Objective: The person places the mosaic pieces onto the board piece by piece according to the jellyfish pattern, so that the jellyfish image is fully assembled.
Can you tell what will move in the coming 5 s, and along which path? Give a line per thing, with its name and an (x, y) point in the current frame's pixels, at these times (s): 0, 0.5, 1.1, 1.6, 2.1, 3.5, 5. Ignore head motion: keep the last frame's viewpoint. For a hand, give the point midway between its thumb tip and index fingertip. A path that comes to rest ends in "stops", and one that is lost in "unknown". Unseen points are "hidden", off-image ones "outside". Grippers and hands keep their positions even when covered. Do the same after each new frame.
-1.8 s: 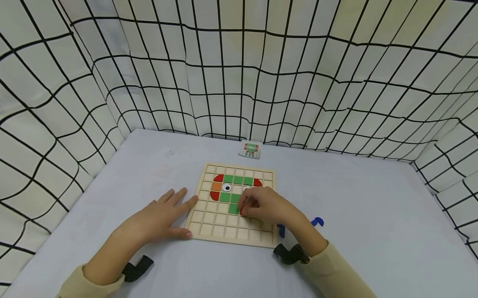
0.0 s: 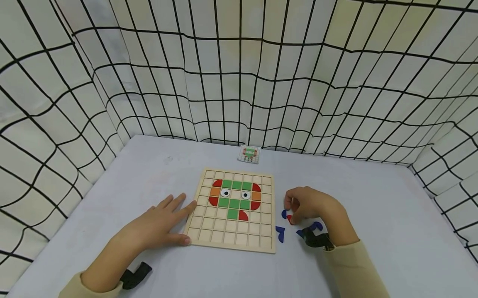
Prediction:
red quarter-circle tile: (291, 219) (294, 208) (280, 189) (271, 189) (256, 195) (221, 213) (222, 213)
right hand: (281, 215) (283, 210) (271, 189) (261, 188) (247, 194) (212, 213) (272, 204)

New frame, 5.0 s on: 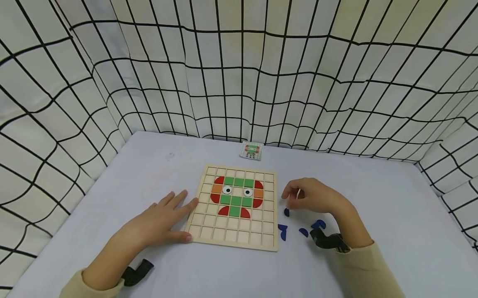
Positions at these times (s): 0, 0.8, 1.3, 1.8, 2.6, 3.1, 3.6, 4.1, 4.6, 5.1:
blue semicircle tile: (287, 213) (286, 212) (284, 210) (282, 204) (247, 220) stops
blue semicircle tile: (282, 227) (282, 227) (282, 227) (282, 227) (282, 227) (282, 227) (282, 227) (282, 227) (282, 216) (282, 207)
blue semicircle tile: (283, 235) (283, 235) (283, 235) (283, 235) (283, 235) (283, 235) (283, 235) (283, 235) (283, 224) hidden
right hand: (275, 202) (276, 213) (273, 213) (272, 204) (239, 221) (241, 225) (247, 219) (274, 211) (276, 217) (273, 208)

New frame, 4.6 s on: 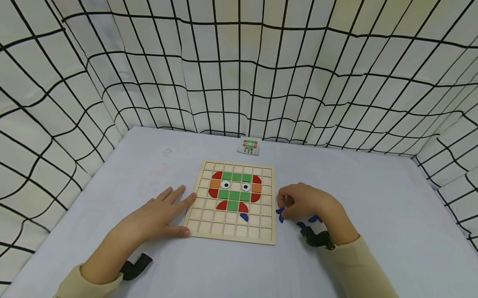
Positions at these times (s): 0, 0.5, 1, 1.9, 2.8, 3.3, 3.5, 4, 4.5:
blue semicircle tile: (280, 211) (279, 202) (279, 198) (264, 204) (244, 228) stops
blue semicircle tile: (281, 219) hidden hidden hidden (288, 204) stops
right hand: (273, 212) (270, 203) (272, 199) (253, 204) (234, 229) (231, 230) (231, 230) (231, 228) (233, 224)

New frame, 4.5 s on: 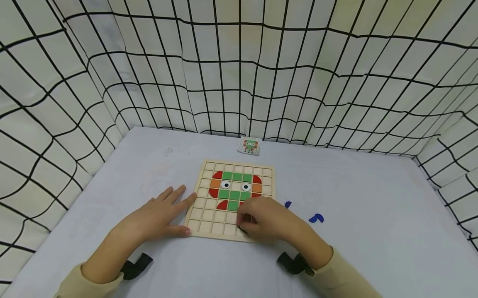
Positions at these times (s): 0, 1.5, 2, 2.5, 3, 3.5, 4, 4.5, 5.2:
blue semicircle tile: (288, 204) (287, 204) (282, 198) (270, 201) (242, 209) (230, 217) stops
right hand: (233, 224) (277, 205) (271, 201) (259, 200) (231, 209) (221, 216) (216, 218) (224, 215) (221, 223)

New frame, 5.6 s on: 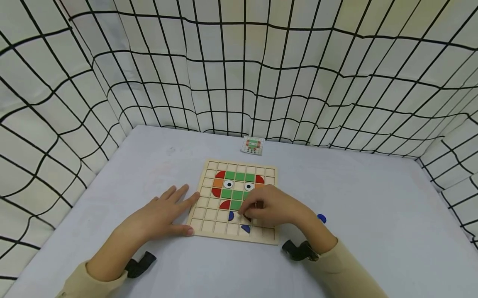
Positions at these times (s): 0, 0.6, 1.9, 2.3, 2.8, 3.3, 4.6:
blue semicircle tile: (304, 226) (304, 226) hidden hidden (269, 202) (250, 212) (234, 232)
blue semicircle tile: (323, 218) hidden (285, 195) stops
right hand: (234, 214) (293, 211) (278, 200) (281, 206) (256, 209) (239, 212) (222, 227)

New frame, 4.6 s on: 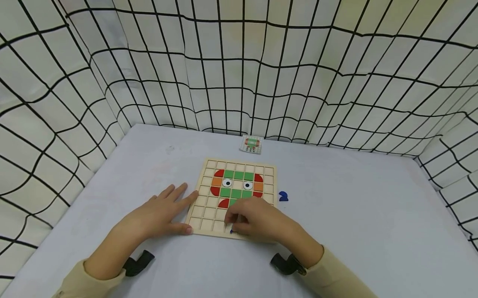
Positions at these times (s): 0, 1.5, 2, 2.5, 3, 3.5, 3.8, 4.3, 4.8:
blue semicircle tile: (284, 194) (284, 194) (284, 194) (284, 194) (284, 194) (284, 194) (284, 195) (285, 184) (272, 183)
right hand: (221, 226) (227, 229) (224, 227) (240, 199) (271, 187) (273, 196) (275, 196) (272, 187) (258, 185)

